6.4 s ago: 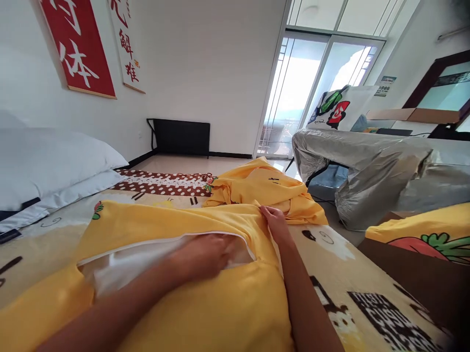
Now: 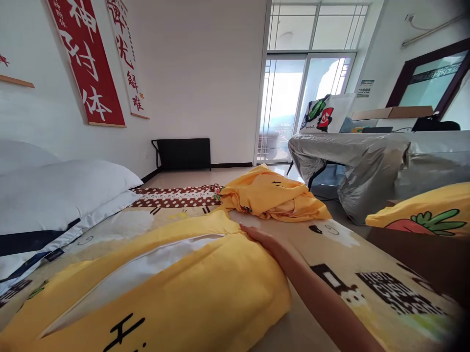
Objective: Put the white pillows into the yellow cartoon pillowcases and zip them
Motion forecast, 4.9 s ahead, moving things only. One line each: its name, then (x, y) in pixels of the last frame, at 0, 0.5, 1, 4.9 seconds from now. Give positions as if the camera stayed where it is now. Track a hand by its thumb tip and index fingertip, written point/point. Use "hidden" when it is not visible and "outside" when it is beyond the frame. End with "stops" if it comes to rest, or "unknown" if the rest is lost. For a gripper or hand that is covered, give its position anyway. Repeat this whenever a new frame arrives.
yellow cartoon pillowcase: (162, 288) (163, 285) (162, 285) (177, 259)
right hand: (232, 227)/(235, 235) (240, 220)/(242, 226) (243, 257)/(238, 252) (296, 263)/(291, 267)

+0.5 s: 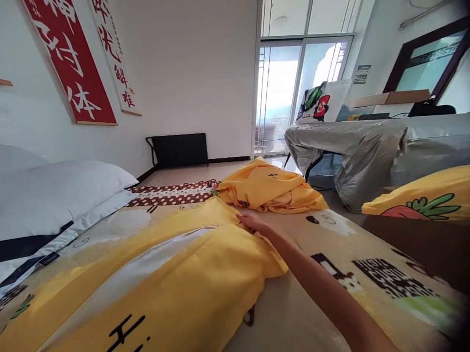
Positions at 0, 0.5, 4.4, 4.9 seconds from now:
yellow cartoon pillowcase: (162, 284) (158, 285) (173, 258) (176, 253)
white pillow: (140, 269) (135, 268) hidden (173, 278)
right hand: (237, 215)/(240, 221) (240, 252)/(235, 247) (293, 256)/(289, 259) (293, 256)/(288, 259)

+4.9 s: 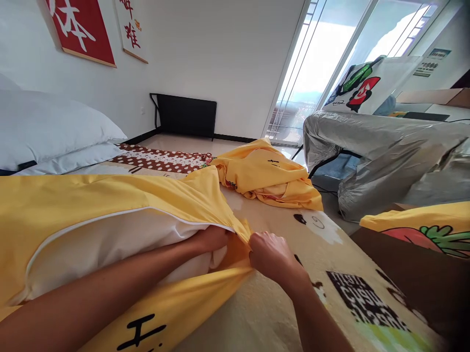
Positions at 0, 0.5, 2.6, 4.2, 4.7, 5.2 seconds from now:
yellow cartoon pillowcase: (125, 220) (123, 220) (117, 221) (134, 225) stops
white pillow: (117, 244) (120, 246) hidden (143, 261) stops
right hand: (259, 252)/(254, 253) (258, 251)/(254, 253) (254, 250)/(249, 248) (246, 242)/(248, 236) (256, 252)/(250, 243) (256, 251)/(251, 241)

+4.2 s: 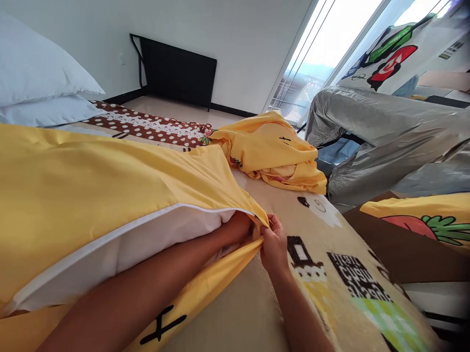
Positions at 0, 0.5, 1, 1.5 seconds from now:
left hand: (259, 222)/(265, 223) (258, 222)/(264, 223) (262, 218)/(267, 217) (256, 235)/(262, 234)
right hand: (259, 226)/(260, 219) (265, 235)/(259, 225) stops

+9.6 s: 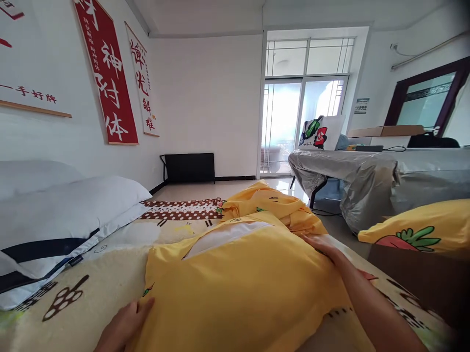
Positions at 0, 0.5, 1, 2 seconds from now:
yellow cartoon pillowcase: (239, 284) (234, 275) (226, 268) (215, 256)
white pillow: (228, 237) (222, 232) (216, 246) (203, 273)
left hand: (154, 300)/(143, 317) (166, 282)/(164, 284) unknown
right hand: (296, 237)/(308, 244) (292, 230)/(293, 239) (301, 267)/(304, 272) (242, 263)/(243, 252)

